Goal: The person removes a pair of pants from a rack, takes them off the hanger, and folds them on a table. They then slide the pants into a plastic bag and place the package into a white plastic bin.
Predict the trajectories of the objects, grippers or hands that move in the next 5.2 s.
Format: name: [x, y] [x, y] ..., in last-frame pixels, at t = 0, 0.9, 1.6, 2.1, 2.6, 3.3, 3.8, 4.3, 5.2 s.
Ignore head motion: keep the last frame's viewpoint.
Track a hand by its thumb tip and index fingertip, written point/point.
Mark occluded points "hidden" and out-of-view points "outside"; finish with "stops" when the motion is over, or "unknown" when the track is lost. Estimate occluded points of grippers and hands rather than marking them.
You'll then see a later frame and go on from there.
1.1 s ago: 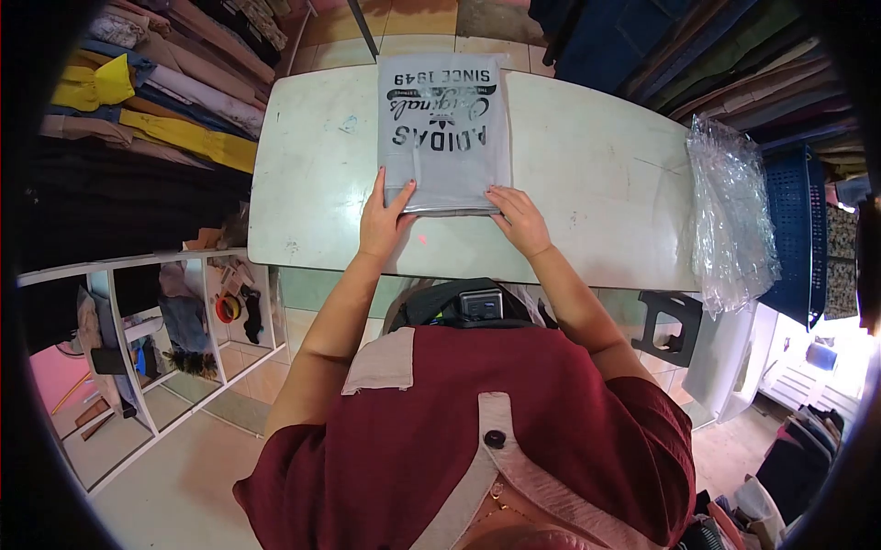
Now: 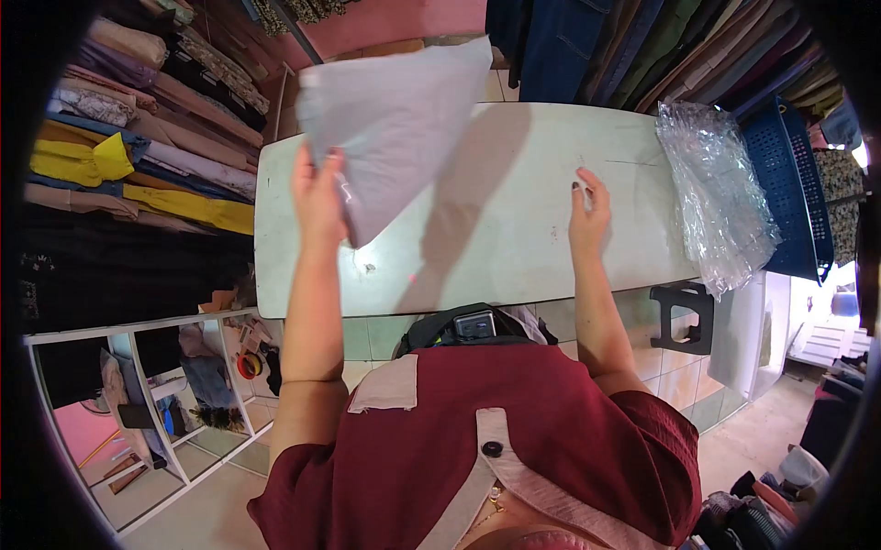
gray garment in plastic bag: [388, 131] [457, 236] [452, 229] [449, 230] [449, 233] [451, 232] [452, 233] [473, 254] [669, 398]
left hand: [337, 153]/[328, 131] [378, 178]/[368, 190] [392, 217]/[372, 196] [370, 217]/[368, 220] [370, 219]/[368, 224] unknown
right hand: [575, 188]/[579, 173] [527, 168]/[526, 172] [489, 202]/[491, 169] [501, 199]/[520, 168] [496, 210]/[504, 177] [487, 208]/[486, 179] [511, 217]/[535, 193] [527, 256]/[546, 245] [671, 428]/[680, 422]

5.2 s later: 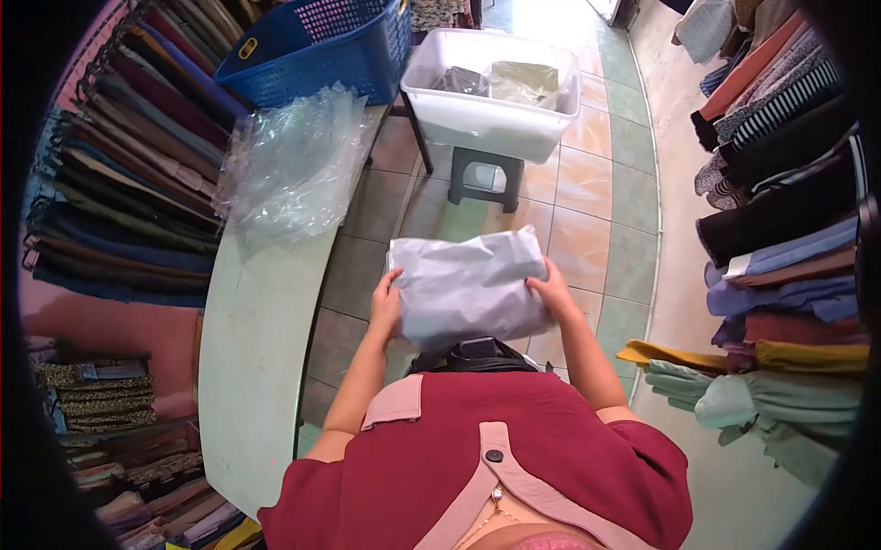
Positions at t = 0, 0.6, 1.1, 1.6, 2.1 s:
gray garment in plastic bag: [468, 286] [535, 93] [490, 52] [456, 81] [452, 95]
left hand: [394, 288]/[398, 270] [478, 128]/[478, 103] [479, 86]/[463, 75] [455, 109]/[437, 104] [474, 125]/[431, 115]
right hand: [526, 280]/[536, 256] [594, 78]/[593, 56] [518, 29]/[510, 15] [467, 58]/[455, 49] [456, 81]/[444, 70]

